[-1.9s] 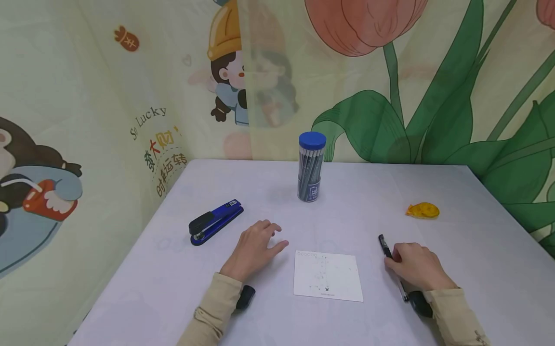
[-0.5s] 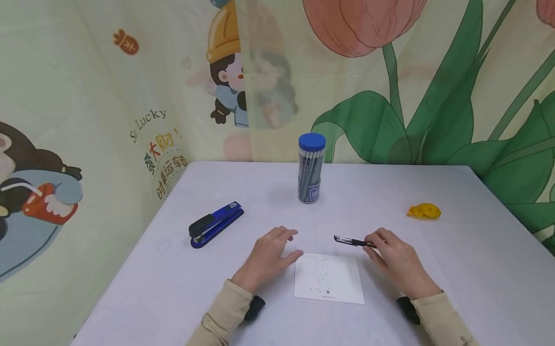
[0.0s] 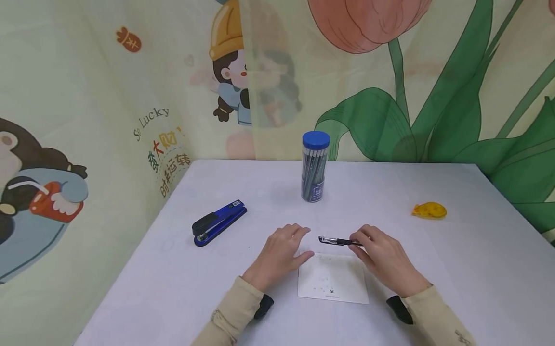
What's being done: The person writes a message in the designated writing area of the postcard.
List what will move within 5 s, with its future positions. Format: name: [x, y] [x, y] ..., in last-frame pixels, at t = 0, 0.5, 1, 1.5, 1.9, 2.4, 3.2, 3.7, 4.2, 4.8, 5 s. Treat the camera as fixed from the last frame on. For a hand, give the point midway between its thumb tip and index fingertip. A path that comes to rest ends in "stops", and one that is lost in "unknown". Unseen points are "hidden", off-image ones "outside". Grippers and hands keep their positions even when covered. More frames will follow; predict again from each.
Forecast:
black gel pen: [354, 242] [346, 248] [342, 249] [342, 249] [342, 250] [341, 251] [342, 252] [344, 251] [345, 248] stops
clear pen cap with black clip: [327, 240] [320, 247] [317, 248] [318, 249] [317, 250] [317, 252] [316, 251] [316, 250] stops
left hand: [310, 243] [321, 250] stops
right hand: [349, 247] [342, 253] [338, 254] [337, 254] [337, 255] [336, 255] [336, 256] [342, 251] [351, 246] stops

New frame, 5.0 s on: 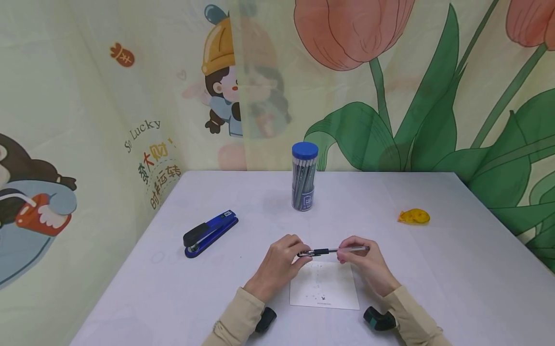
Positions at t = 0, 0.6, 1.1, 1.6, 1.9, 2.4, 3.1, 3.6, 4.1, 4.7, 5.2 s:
black gel pen: [335, 251] [338, 254] [339, 256] [340, 256] [340, 257] [341, 256] [353, 249] stops
clear pen cap with black clip: [305, 253] [307, 256] [308, 258] [309, 258] [309, 258] [309, 258] [303, 252] [296, 245] [281, 238] [270, 240] [269, 242]
left hand: [310, 257] [312, 259] [313, 261] [314, 262] [314, 261] [313, 261] [305, 255] [297, 246] [282, 239] [270, 240] [268, 246]
right hand: [336, 252] [329, 254] [327, 255] [325, 256] [325, 256] [327, 255] [339, 249] stops

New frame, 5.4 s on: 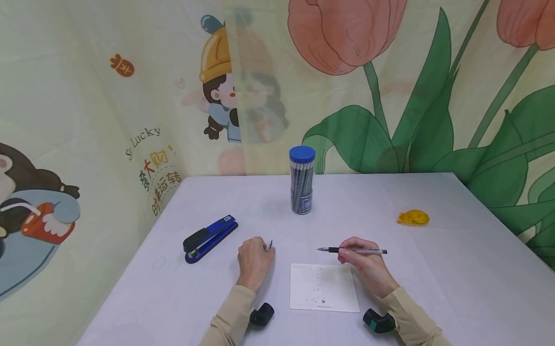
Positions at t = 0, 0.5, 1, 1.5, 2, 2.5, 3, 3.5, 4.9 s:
white postcard: [323, 287] [323, 287] [323, 287] [323, 287] [323, 287] [323, 287] [323, 287] [325, 288] [335, 286]
left hand: [268, 251] [268, 254] [268, 254] [268, 252] [288, 261] [295, 275] [295, 287] [294, 288] [305, 288]

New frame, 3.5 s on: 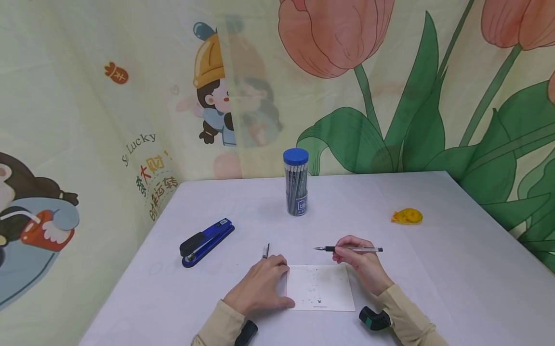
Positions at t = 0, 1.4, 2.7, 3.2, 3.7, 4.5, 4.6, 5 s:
black gel pen: [349, 249] [351, 253] [339, 255] [336, 256] [334, 257] stops
white postcard: [320, 287] [329, 285] [334, 283] stops
left hand: [290, 288] [301, 287] [305, 287] stops
right hand: [335, 249] [328, 257] [318, 263] [318, 264] [316, 265] stops

